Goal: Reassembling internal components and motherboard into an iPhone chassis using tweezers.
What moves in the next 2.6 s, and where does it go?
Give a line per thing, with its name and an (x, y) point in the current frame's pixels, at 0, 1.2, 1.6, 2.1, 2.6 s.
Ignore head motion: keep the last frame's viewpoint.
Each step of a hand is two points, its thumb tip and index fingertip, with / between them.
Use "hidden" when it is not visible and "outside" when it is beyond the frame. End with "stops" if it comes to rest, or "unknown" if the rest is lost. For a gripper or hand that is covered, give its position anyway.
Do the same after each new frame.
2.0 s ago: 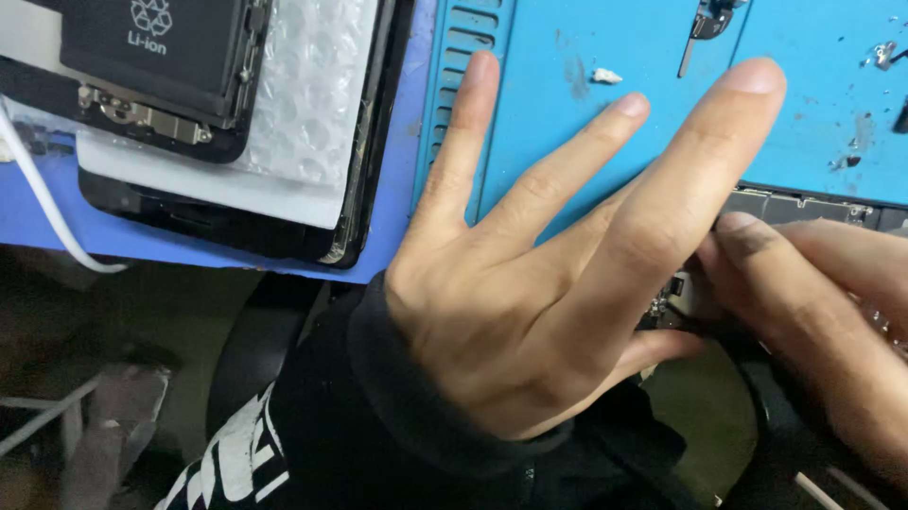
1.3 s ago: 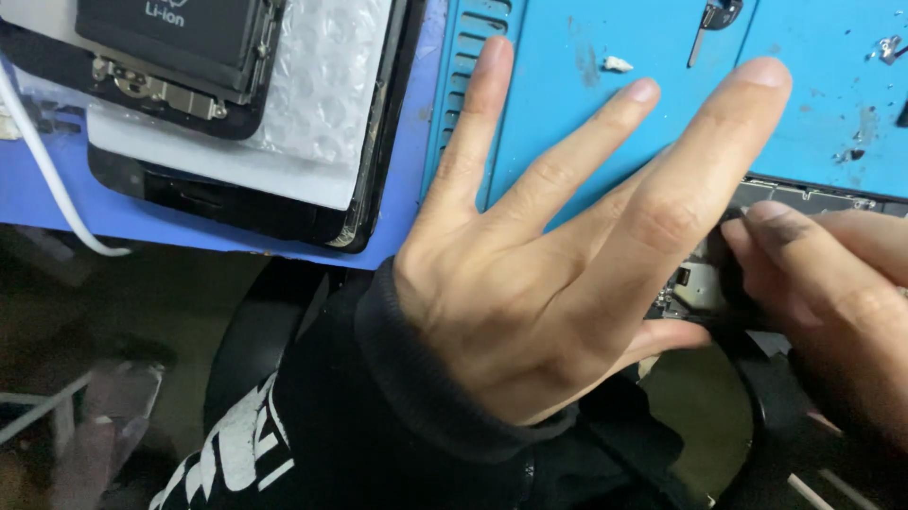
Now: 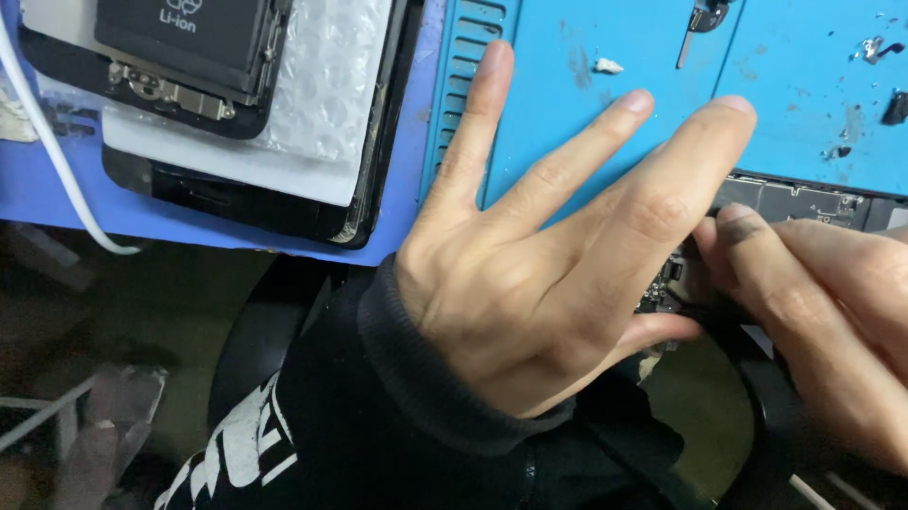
left hand: (698, 342)/(726, 137) (684, 349)/(719, 133) (682, 338)/(708, 158) (680, 338)/(702, 156) (701, 343)/(706, 171)
right hand: (733, 264)/(726, 222) (731, 271)/(738, 220) (727, 265)/(719, 223) (728, 275)/(721, 226) (719, 357)/(701, 267)

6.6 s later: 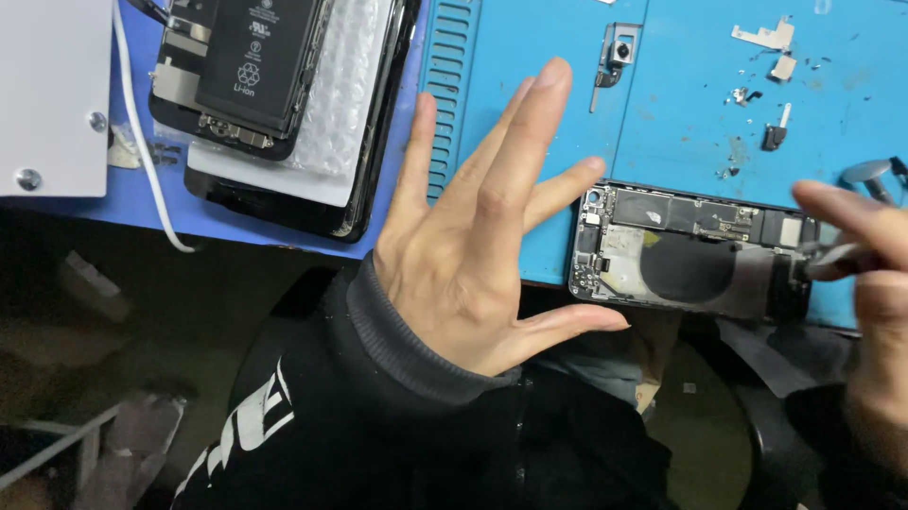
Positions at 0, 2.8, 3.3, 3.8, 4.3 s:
open iPhone chassis: (691, 252) (690, 254) (652, 334) (625, 405) (632, 401)
curved metal tweezers: (837, 258) hidden hidden (747, 297) (737, 295)
left hand: (615, 334)/(538, 111) (724, 351)/(741, 329) (689, 411)/(673, 421) (593, 481)/(614, 469) (574, 468)/(599, 462)
right hand: (853, 255)/(814, 209) (702, 307)/(694, 310) unknown

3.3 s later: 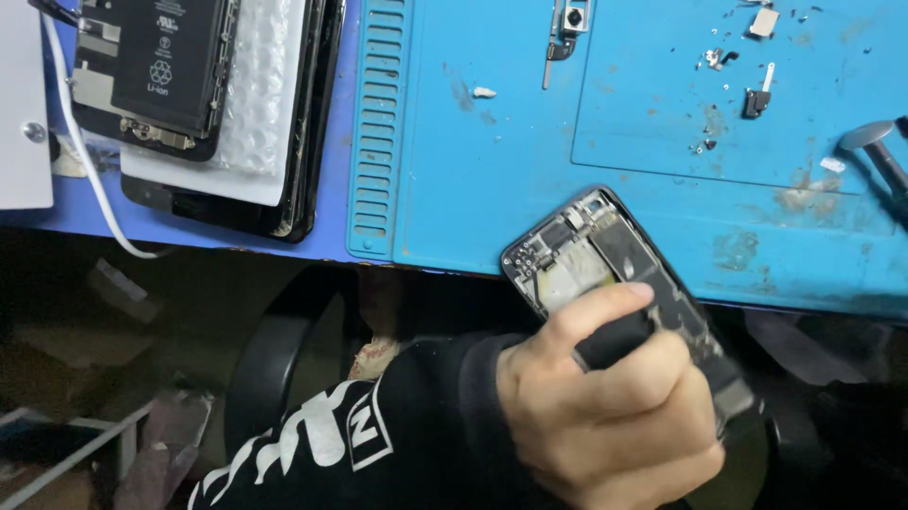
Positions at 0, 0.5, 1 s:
open iPhone chassis: (631, 315) (592, 389) (602, 384)
left hand: (667, 393)/(652, 403) (554, 468)/(576, 455) (540, 456)/(563, 449)

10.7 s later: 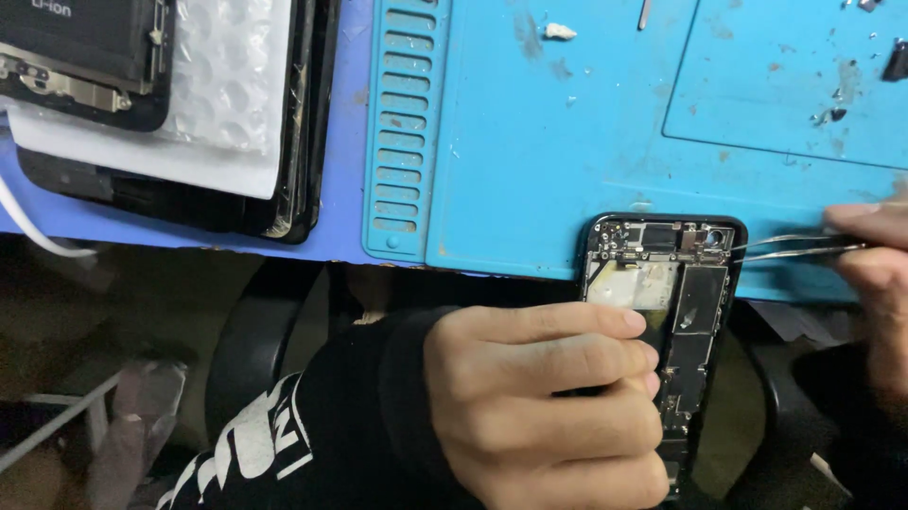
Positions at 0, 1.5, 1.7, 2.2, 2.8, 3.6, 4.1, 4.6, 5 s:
open iPhone chassis: (653, 361) (675, 323) (677, 323) (670, 325) (672, 327) (670, 328) (707, 342) (716, 329) (710, 323)
curved metal tweezers: (816, 245) (798, 204) (799, 203) (800, 203) (797, 199) (791, 210) (793, 195) (805, 184) (801, 190)
left hand: (600, 406)/(588, 441) (604, 292)/(646, 275) (608, 287)/(649, 275) (603, 272)/(639, 271) (608, 279)/(643, 276) (604, 276)/(642, 275) (731, 341)/(765, 281) (694, 198)/(704, 199) (704, 206)/(687, 209)
right hand: (860, 262)/(845, 264) (835, 229)/(825, 198) (829, 227)/(823, 199) (830, 232)/(830, 209) (825, 228)/(821, 202) (825, 242)/(819, 202) (814, 227)/(834, 174) (817, 202)/(839, 170) (807, 209)/(832, 175)

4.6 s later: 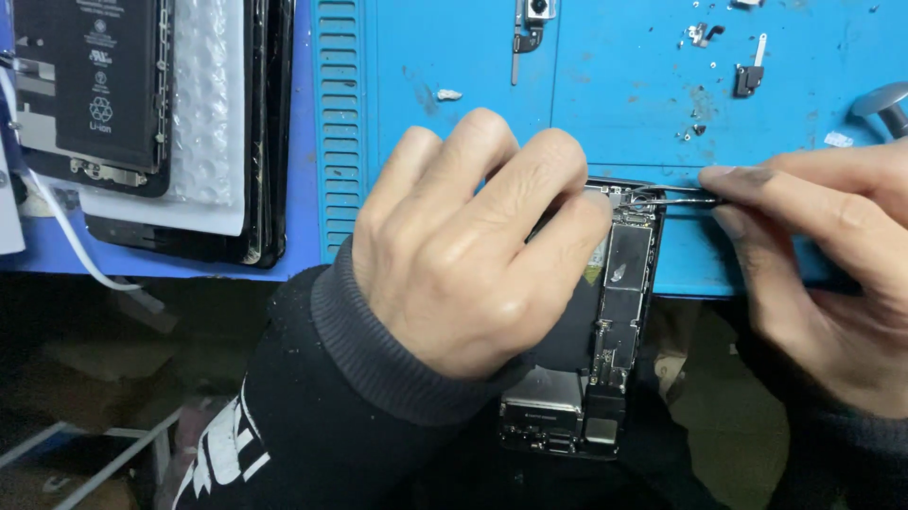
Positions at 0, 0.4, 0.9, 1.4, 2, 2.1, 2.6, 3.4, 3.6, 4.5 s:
curved metal tweezers: (707, 198) (708, 203) (706, 205) (715, 212) (712, 216) (714, 217) (715, 213) (714, 216) (709, 214) (705, 207)
left hand: (556, 219)/(563, 220) (567, 225)/(559, 228) (556, 240)/(541, 260) (550, 224)/(538, 254) (549, 214)/(536, 254) (551, 219)/(538, 254) (549, 223)/(537, 257) (549, 227)/(534, 263) (550, 226)/(537, 260) (559, 214)/(535, 262)
right hand: (726, 213)/(722, 186) (722, 220)/(722, 190) (721, 221)/(725, 196) (732, 235)/(740, 203) (724, 229)/(732, 206) (728, 232)/(739, 207) (730, 228)/(734, 204) (736, 231)/(735, 209) (730, 226)/(731, 210) (724, 219)/(723, 206)

